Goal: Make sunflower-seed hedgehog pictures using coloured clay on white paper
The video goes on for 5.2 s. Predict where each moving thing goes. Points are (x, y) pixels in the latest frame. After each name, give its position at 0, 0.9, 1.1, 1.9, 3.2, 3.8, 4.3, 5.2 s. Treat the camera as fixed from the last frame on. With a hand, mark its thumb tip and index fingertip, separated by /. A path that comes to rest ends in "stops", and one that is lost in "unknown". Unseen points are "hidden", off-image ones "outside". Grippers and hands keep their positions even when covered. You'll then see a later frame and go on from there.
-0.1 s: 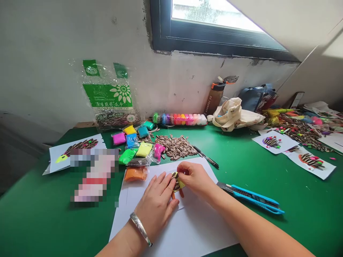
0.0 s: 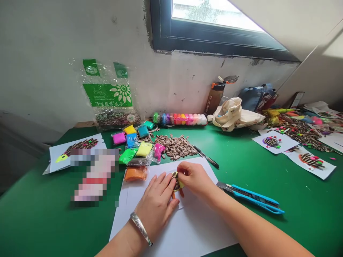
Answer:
striped sunflower seed: hidden hidden hidden (181, 154) (170, 179) (182, 173) (178, 177) (179, 179)
left hand: (176, 198)/(178, 181) (176, 198)/(179, 182) (176, 198)/(178, 181) (174, 198)/(177, 180) (164, 194)/(169, 184) (165, 194)/(170, 183) (169, 197)/(175, 183) (174, 199)/(177, 183)
right hand: (183, 175)/(180, 179) (185, 176)/(184, 182) (184, 177)/(182, 185) (185, 154)/(183, 158) (178, 186)/(176, 192) (188, 174)/(184, 177) (184, 176)/(181, 181) (186, 178)/(186, 184)

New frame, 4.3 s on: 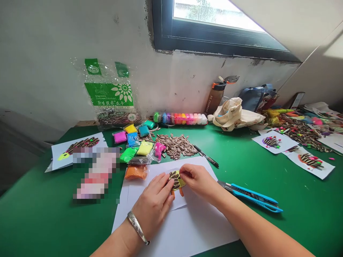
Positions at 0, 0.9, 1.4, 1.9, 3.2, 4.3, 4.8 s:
striped sunflower seed: hidden hidden hidden (187, 153) (179, 178) stops
right hand: (184, 174)/(181, 179) (186, 176)/(186, 182) (185, 176)/(185, 183) (189, 153)/(188, 158) (184, 177)/(183, 182) (186, 180)/(186, 187) (186, 182)/(184, 188)

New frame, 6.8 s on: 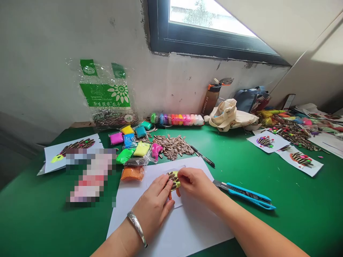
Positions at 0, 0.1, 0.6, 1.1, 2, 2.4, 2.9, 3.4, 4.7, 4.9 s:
black pen: (203, 156) (203, 156) (203, 156) (203, 156) (203, 156) (193, 148) (204, 153) stops
striped sunflower seed: hidden hidden hidden hidden hidden hidden (187, 163) (178, 182) (179, 184) hidden
right hand: (183, 180)/(182, 186) (182, 179)/(181, 185) (181, 180)/(178, 186) (183, 182)/(182, 190) (197, 152)/(196, 157) (200, 155)/(198, 159) (189, 164)/(187, 166) (183, 181)/(181, 187) (184, 181)/(182, 190) (186, 174)/(182, 179)

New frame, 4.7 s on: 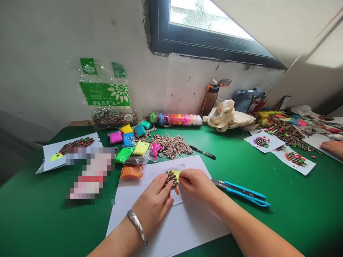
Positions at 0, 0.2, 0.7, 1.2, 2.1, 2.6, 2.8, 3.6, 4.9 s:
striped sunflower seed: hidden hidden hidden (187, 151) (174, 171) (173, 172) (173, 172) (175, 171) hidden
left hand: (169, 196)/(173, 182) (168, 197)/(174, 181) (165, 191)/(167, 175) (162, 189)/(165, 176) (172, 191)/(173, 175) (175, 192)/(173, 174) (176, 191)/(173, 173) stops
right hand: (183, 180)/(180, 187) (184, 173)/(181, 177) (191, 155)/(188, 160) (190, 152)/(186, 154) (178, 167)/(176, 170) (177, 166)/(175, 171) (176, 166)/(176, 170) (179, 170)/(177, 172) (186, 155)/(183, 159)

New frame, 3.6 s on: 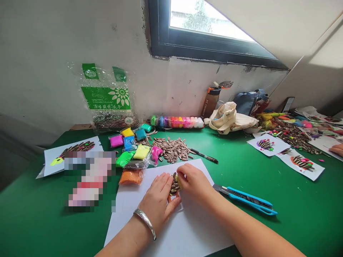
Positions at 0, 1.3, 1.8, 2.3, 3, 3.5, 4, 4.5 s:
clay hedgehog picture on white card: (175, 186) (175, 186) (172, 185) (172, 185) (168, 187) (170, 187) (170, 187) (173, 186)
striped sunflower seed: hidden hidden (178, 152) (182, 175) (175, 177) (169, 179) (174, 176) (178, 177)
left hand: (177, 198)/(175, 178) (175, 196)/(176, 177) (168, 190)/(170, 174) (161, 185)/(167, 175) (163, 193)/(166, 182) (163, 193)/(166, 181) (164, 194)/(166, 181) (169, 196)/(170, 180)
right hand: (181, 174)/(178, 177) (187, 159)/(185, 163) (186, 161)/(181, 161) (184, 172)/(181, 174) (174, 179)/(174, 188) (173, 184)/(169, 189) (178, 176)/(171, 172) (183, 174)/(178, 176)

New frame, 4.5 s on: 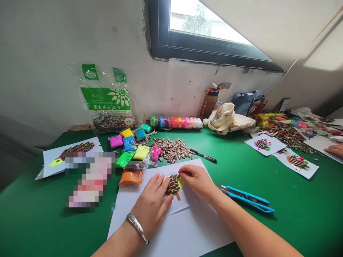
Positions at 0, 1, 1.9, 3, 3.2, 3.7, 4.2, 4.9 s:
striped sunflower seed: hidden hidden hidden (189, 154) (183, 176) (180, 179) stops
left hand: (170, 195)/(171, 179) (176, 197)/(176, 180) (177, 199)/(176, 179) (176, 198)/(174, 179) (176, 199)/(176, 180) (176, 199)/(177, 182) stops
right hand: (183, 173)/(179, 176) (185, 175)/(181, 176) (192, 165)/(187, 166) (192, 157)/(192, 160) (188, 175)/(185, 180) (184, 177)/(183, 182) (184, 178)/(183, 181) (187, 179)/(186, 185)

